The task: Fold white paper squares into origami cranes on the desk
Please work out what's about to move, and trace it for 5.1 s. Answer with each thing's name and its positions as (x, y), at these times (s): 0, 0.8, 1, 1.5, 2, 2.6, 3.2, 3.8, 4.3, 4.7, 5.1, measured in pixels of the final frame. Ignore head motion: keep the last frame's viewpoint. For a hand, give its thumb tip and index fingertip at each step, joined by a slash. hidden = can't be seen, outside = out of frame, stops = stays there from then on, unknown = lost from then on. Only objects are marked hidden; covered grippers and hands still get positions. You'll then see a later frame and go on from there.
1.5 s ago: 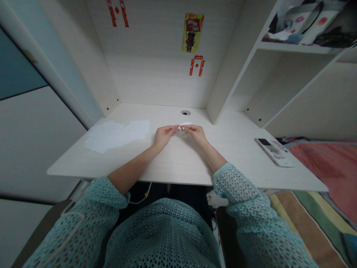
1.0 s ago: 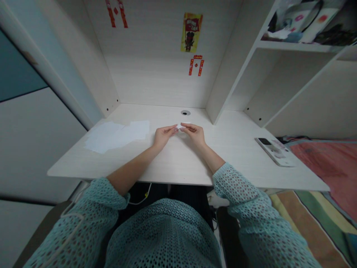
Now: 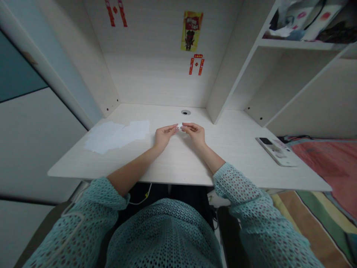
partly folded white paper crane: (180, 126) (179, 127) (179, 127) (182, 127) (183, 127) (181, 128) (182, 130) (183, 131) (180, 136) (177, 138) (174, 134)
left hand: (177, 128)/(177, 125) (180, 130)/(179, 131) (181, 130)/(179, 131) (181, 131)/(182, 131) (179, 130)/(179, 133) (179, 133)/(178, 134) (181, 134)/(180, 135) (182, 136)/(181, 139) (180, 132)/(179, 130) (177, 127)/(176, 125) (176, 127)/(177, 127)
right hand: (183, 128)/(183, 125) (183, 129)/(184, 127) (183, 129)/(184, 127) (186, 127)/(190, 127) (185, 126)/(193, 127) (180, 130)/(181, 124) (181, 128)/(179, 131) (185, 125)/(187, 131) (178, 133)/(180, 134) (175, 135)/(177, 137) (173, 137)/(174, 137)

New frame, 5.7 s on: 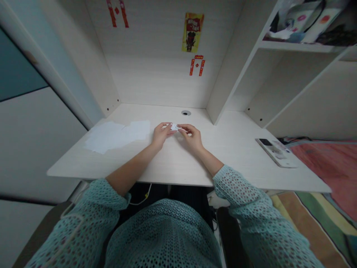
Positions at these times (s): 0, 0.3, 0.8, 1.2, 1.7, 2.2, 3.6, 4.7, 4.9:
left hand: (173, 123)/(171, 124) (175, 125)/(174, 123) (178, 130)/(176, 122) (179, 130)/(177, 123) (178, 130)/(177, 125) (178, 131)/(177, 125) (179, 131)/(179, 129) (177, 127)/(175, 131) (178, 128)/(176, 132)
right hand: (179, 130)/(178, 126) (179, 132)/(178, 128) (180, 130)/(179, 129) (182, 129)/(180, 127) (181, 130)/(180, 127) (181, 131)/(180, 126) (179, 131)/(180, 130) (177, 131)/(176, 131) (177, 132)/(176, 137)

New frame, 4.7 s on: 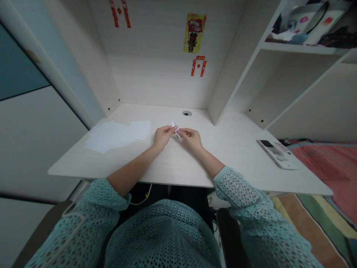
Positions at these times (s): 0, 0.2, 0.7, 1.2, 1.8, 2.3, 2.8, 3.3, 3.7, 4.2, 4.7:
left hand: (178, 127)/(176, 132) (179, 128)/(177, 132) (177, 127)/(175, 132) (175, 125)/(176, 129) (172, 123)/(173, 126) (169, 121)/(171, 124) (166, 118)/(172, 124) (175, 125)/(177, 130) (176, 125)/(177, 129) (177, 125)/(178, 131) (178, 128)/(179, 133)
right hand: (178, 132)/(178, 132) (178, 133)/(177, 137) (175, 136)/(175, 137) (175, 137)/(174, 138) (173, 138)/(173, 141) (173, 138)/(173, 141) (175, 135)/(175, 139) (179, 131)/(176, 137) (179, 134)/(177, 128) (180, 132)/(178, 130) (180, 136)/(177, 130)

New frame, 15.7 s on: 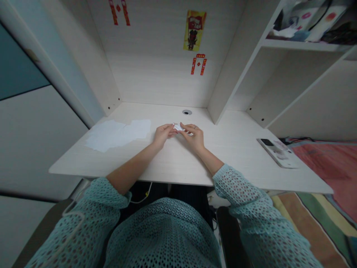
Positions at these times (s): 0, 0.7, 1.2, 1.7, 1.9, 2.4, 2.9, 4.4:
left hand: (176, 123)/(177, 127) (176, 124)/(177, 127) (179, 129)/(180, 127) (178, 129)/(180, 127) (177, 128)/(179, 127) (173, 126)/(178, 126) (181, 131)/(180, 128) (180, 130)/(179, 125)

